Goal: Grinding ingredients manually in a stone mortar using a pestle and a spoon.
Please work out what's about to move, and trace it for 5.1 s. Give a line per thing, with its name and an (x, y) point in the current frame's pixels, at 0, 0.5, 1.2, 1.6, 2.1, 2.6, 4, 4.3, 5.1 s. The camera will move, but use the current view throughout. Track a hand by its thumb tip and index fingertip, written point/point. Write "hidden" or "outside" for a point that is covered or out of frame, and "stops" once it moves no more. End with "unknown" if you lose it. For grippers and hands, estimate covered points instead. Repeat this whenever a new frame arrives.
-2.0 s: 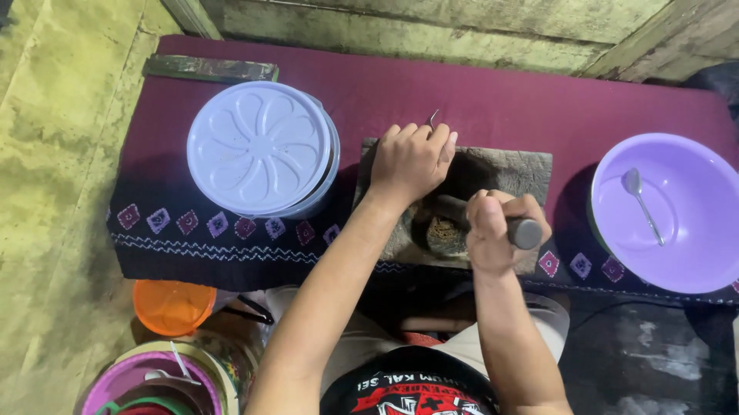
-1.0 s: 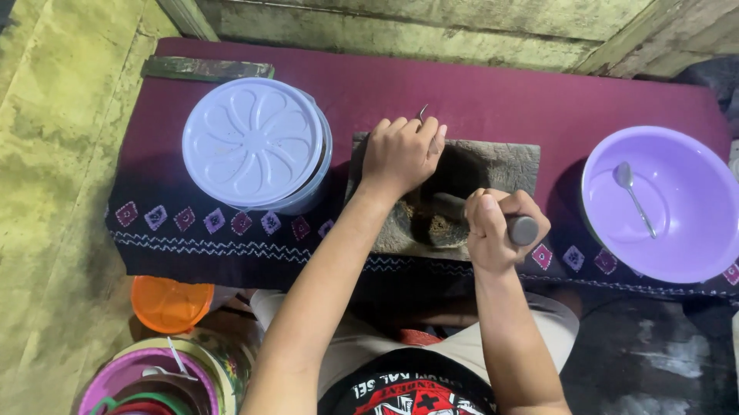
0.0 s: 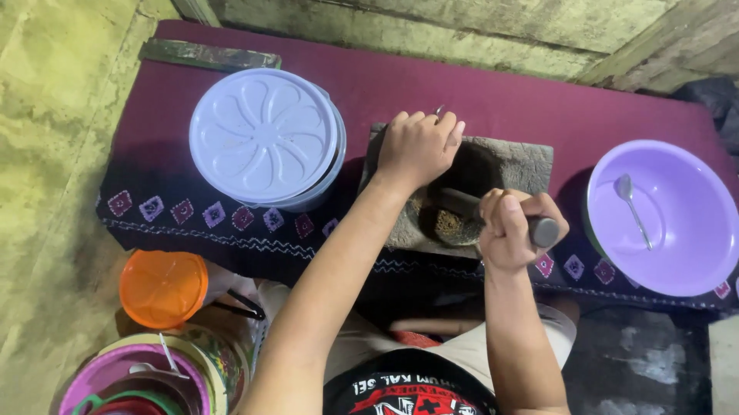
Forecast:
dark grey pestle: (490, 213) (494, 225) (492, 219) (516, 236) (488, 214) (492, 226) (503, 222) (469, 206) (483, 208)
right hand: (506, 200)/(515, 229) (511, 224)/(519, 253) (500, 201)/(511, 236) (555, 239)/(557, 264) (491, 193)/(501, 229) (503, 211)/(509, 249) (524, 230)/(540, 264) (464, 189)/(486, 222) (478, 187)/(489, 218)

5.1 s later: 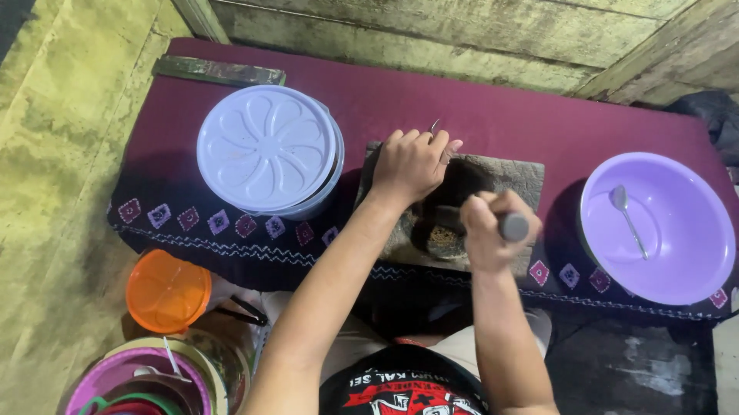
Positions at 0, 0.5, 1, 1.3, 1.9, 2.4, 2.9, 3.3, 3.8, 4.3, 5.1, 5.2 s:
dark grey pestle: (473, 219) (483, 227) (505, 229) (482, 216) (505, 234) (478, 212) (521, 237) (481, 217) (493, 226) (472, 209) stops
left hand: (461, 147)/(435, 154) (461, 147)/(437, 153) (453, 142)/(440, 151) (455, 141)/(438, 151) (453, 139)/(437, 150) (450, 136)/(437, 146) (450, 136)/(439, 149) (448, 137)/(437, 147) (449, 140)/(438, 148) (447, 137)/(437, 148) stops
right hand: (468, 199)/(480, 229) (489, 204)/(499, 238) (535, 216)/(551, 247) (486, 194)/(498, 227) (545, 245)/(549, 273) (489, 195)/(501, 228) (570, 250)/(602, 274) (490, 198)/(501, 229) (516, 217)/(526, 249) (473, 186)/(486, 218) (471, 191)/(484, 219) (466, 189)/(482, 220)

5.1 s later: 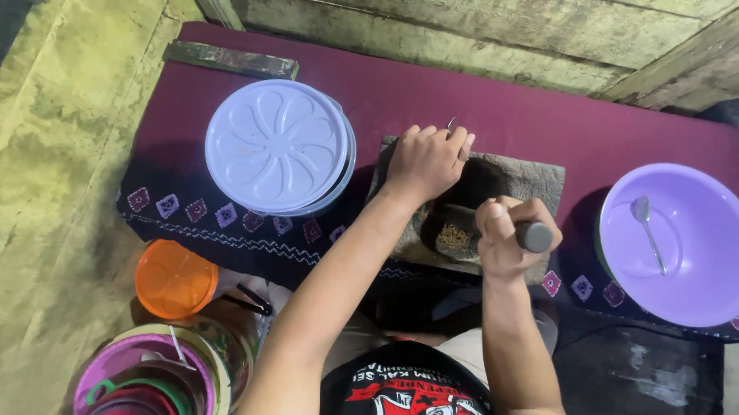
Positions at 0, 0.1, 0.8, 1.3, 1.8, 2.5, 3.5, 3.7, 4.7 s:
dark grey pestle: (487, 224) (484, 222) (523, 254) (484, 227) (534, 267) (502, 246) (506, 242) (488, 227) (535, 260)
right hand: (489, 205)/(501, 235) (484, 201)/(498, 236) (566, 268)/(580, 295) (498, 205)/(510, 237) (589, 292)/(613, 324) (522, 230)/(529, 265) (581, 269)/(591, 276) (490, 210)/(504, 246) (575, 279)/(588, 301)

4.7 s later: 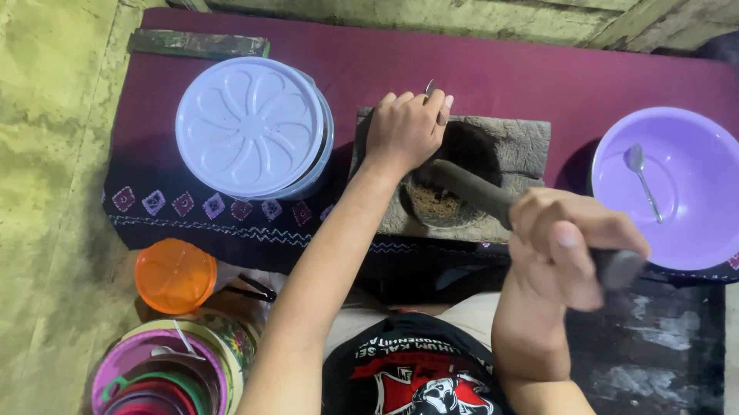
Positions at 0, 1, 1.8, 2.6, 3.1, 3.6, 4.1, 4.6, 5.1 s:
dark grey pestle: (515, 213) (523, 224) (502, 200) (520, 193) (592, 198) (600, 202) (566, 192) (559, 195) (560, 196)
small metal spoon: (428, 89) (427, 91) (444, 71) (420, 145) (422, 144) (426, 152) (424, 151) (437, 147) (442, 150)
rectangular stone mortar: (450, 176) (450, 176) (451, 161) stops
left hand: (446, 100)/(435, 116) (446, 106)/(432, 120) (446, 85)/(439, 74) (432, 140)/(428, 144) (427, 139)/(427, 149) (434, 140)/(427, 141) (427, 138)/(434, 133) (432, 148)/(427, 151) (437, 155)/(430, 155)
right hand: (556, 228)/(569, 249) (564, 238)/(575, 264) (497, 179)/(517, 179) (514, 179)/(525, 183) (633, 187)/(632, 206) (646, 205)/(627, 217) (623, 184)/(600, 197) (619, 188)/(588, 197) (618, 187)/(591, 199)

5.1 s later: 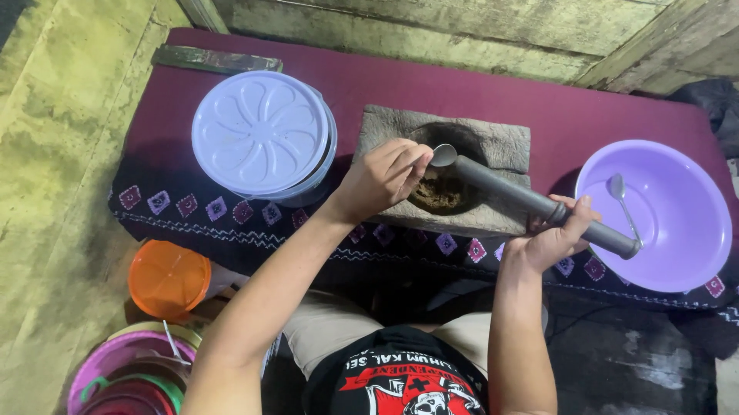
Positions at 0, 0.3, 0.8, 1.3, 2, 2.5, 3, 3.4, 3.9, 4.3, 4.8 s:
left hand: (430, 159)/(423, 160) (433, 157)/(426, 155) (445, 159)/(438, 157) (442, 155)/(436, 154) (442, 153)/(437, 149) (439, 152)/(436, 147) (438, 150)/(433, 148) (441, 153)/(437, 149) (442, 152)/(437, 150) (437, 148)/(432, 145) (436, 146)/(434, 144)
right hand: (593, 198)/(570, 210) (586, 194)/(569, 208) (582, 197)/(570, 211) (581, 195)/(569, 208) (580, 195)/(566, 210) (578, 197)/(568, 212) stops

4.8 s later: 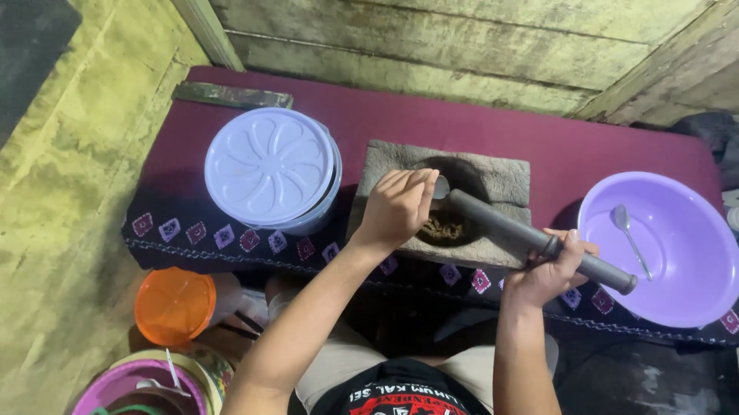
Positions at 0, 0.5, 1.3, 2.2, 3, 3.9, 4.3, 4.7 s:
dark grey pestle: (539, 241) (533, 245) (558, 253) (528, 269) (569, 251) stops
small metal spoon: (438, 186) (431, 171) (433, 168) (439, 172) (449, 207) (451, 225) (475, 232) (472, 212)
left hand: (437, 179)/(435, 177) (426, 166)/(421, 165) (429, 165)/(423, 166) (434, 168)/(435, 168) (430, 212)/(439, 209) (433, 183)/(410, 167) (435, 182)/(409, 168) (439, 181)/(411, 167)
right hand: (577, 229)/(570, 244) (577, 238)/(567, 250) (595, 270)/(581, 261) (528, 268)/(521, 263) (456, 216)/(457, 206) (463, 225)/(463, 222) (477, 221)/(468, 210) (487, 226)/(480, 223)

